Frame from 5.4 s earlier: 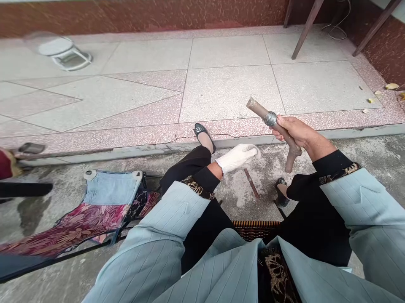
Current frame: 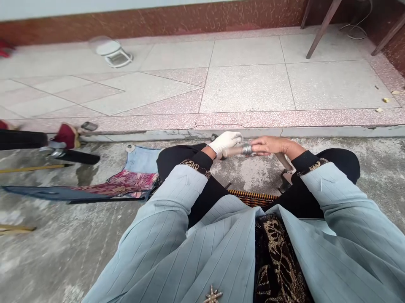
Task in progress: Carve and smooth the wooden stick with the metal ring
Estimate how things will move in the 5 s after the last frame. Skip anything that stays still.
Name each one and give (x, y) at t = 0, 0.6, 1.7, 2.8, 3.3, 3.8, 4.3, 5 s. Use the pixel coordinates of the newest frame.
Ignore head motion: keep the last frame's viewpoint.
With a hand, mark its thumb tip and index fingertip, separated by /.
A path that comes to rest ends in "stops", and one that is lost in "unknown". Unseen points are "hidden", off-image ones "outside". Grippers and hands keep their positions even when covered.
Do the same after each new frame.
bent wooden stick with metal ring: (256, 150) (264, 111) (272, 127) (272, 120) (274, 110) (279, 103) (283, 104) (277, 115)
short reddish-brown rod: hidden (235, 153) hidden hidden (250, 137) (252, 156) (248, 155) (242, 154)
left hand: (242, 140)/(241, 142) (250, 125)/(249, 131) unknown
right hand: (250, 151)/(254, 155) (257, 102)/(259, 114) (268, 125)/(272, 133) (268, 118)/(270, 127) (269, 102)/(269, 113) (280, 94)/(277, 106) (278, 103)/(282, 110) (269, 116)/(276, 122)

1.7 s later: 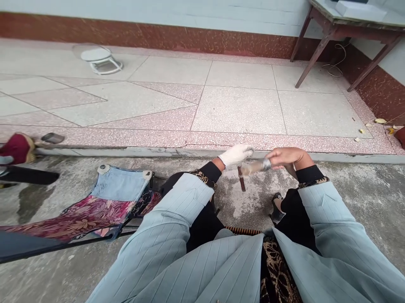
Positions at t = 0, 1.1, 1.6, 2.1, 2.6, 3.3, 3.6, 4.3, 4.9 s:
bent wooden stick with metal ring: (272, 162) (272, 154) (272, 142) (279, 139) (280, 136) (274, 145) stops
short reddish-brown rod: hidden hidden (248, 168) (250, 188) (245, 187) (239, 187) (234, 176) (242, 189) (238, 186)
right hand: (268, 162)/(271, 167) (269, 153)/(269, 160) (268, 134)/(267, 143) (281, 132)/(276, 140) (276, 135)/(279, 141) (267, 145)/(273, 151) (270, 139)/(266, 148) (272, 140)/(268, 148) (269, 141)/(272, 149)

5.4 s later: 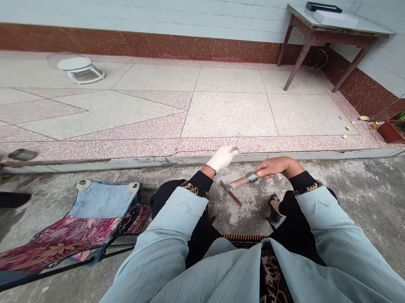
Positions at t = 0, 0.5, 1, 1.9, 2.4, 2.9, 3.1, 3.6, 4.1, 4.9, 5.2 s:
bent wooden stick with metal ring: (259, 175) (271, 141) (271, 146) (270, 156) (265, 151) (263, 165) (258, 174) (273, 138) (264, 171) (267, 152) (261, 176)
short reddish-brown rod: (231, 194) (243, 190) (238, 195) (244, 187) (245, 187) (245, 186) (250, 183) (250, 183) (238, 174) (245, 181) (242, 174)
left hand: (237, 153)/(238, 156) (251, 167)/(248, 171) (239, 153)/(240, 156) (238, 152)/(239, 155) (250, 162)/(249, 166) (242, 155)/(243, 158) (240, 153)/(242, 157) (253, 165)/(252, 169) (240, 153)/(241, 156) (253, 164)/(251, 168) (248, 162)/(248, 165)
right hand: (257, 175)/(266, 176) (268, 134)/(267, 142) unknown

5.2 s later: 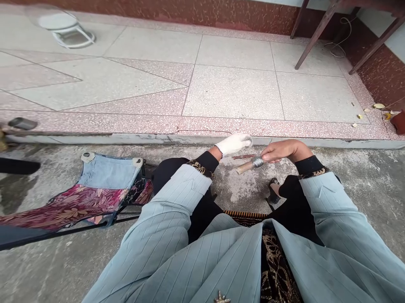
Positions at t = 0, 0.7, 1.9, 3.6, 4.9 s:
bent wooden stick with metal ring: (264, 159) (272, 129) (265, 164) (270, 164) (263, 165)
short reddish-brown rod: (244, 157) (244, 159) hidden (228, 174) hidden
left hand: (251, 145)/(251, 147) (251, 142)/(250, 148) (248, 160)/(246, 163) (247, 155)/(247, 158) (248, 155)/(247, 159)
right hand: (262, 160)/(272, 162) (274, 120)/(269, 132) (263, 165)/(271, 168) (270, 163)/(275, 167) (260, 167)/(271, 167)

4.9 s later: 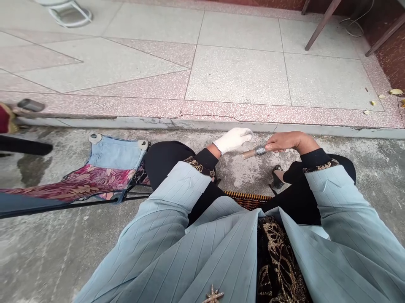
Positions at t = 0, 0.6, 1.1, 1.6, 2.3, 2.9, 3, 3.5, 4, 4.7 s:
bent wooden stick with metal ring: (266, 148) (271, 128) (265, 148) (270, 124) (269, 139) (276, 140) (271, 151) (270, 130) (269, 153) (272, 142)
short reddish-brown rod: hidden hidden hidden (228, 163) (226, 168) (231, 166) (232, 166) (237, 173) (236, 163) (240, 158)
left hand: (251, 137)/(250, 141) (258, 141)/(256, 146) (251, 145)/(249, 149) (257, 141)/(256, 146) (254, 141)/(253, 145) unknown
right hand: (264, 149)/(275, 151) (269, 124)/(271, 134) (263, 152)/(269, 151) (265, 124)/(269, 128) (268, 142)/(270, 143) (276, 141)/(277, 148) (272, 151)/(279, 154) (264, 130)/(274, 137) (265, 154)/(276, 154) (271, 143)/(275, 149)

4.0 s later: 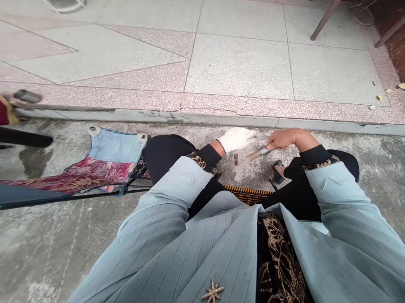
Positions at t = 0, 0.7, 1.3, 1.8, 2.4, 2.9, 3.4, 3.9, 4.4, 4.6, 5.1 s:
bent wooden stick with metal ring: (270, 148) (274, 137) (270, 120) (269, 148) (270, 120) (268, 145) (267, 126) (266, 115) (270, 119) (273, 132) (272, 124)
short reddish-brown rod: (236, 158) (240, 153) (242, 158) (243, 162) hidden hidden (242, 150) (248, 144) (240, 162) (241, 169) hidden
left hand: (255, 140)/(253, 140) (256, 130)/(256, 135) (253, 134)/(251, 135) (254, 133)/(253, 136) (257, 136)/(255, 139) unknown
right hand: (266, 150)/(276, 149) (272, 138)/(277, 144) (267, 120)/(270, 124) (268, 147)/(274, 151) (266, 120)/(269, 126) (268, 147)/(274, 150) (262, 127)/(267, 127) (262, 113)/(265, 122) (266, 116)/(272, 126) (271, 131)/(274, 139) (269, 125)/(273, 129)

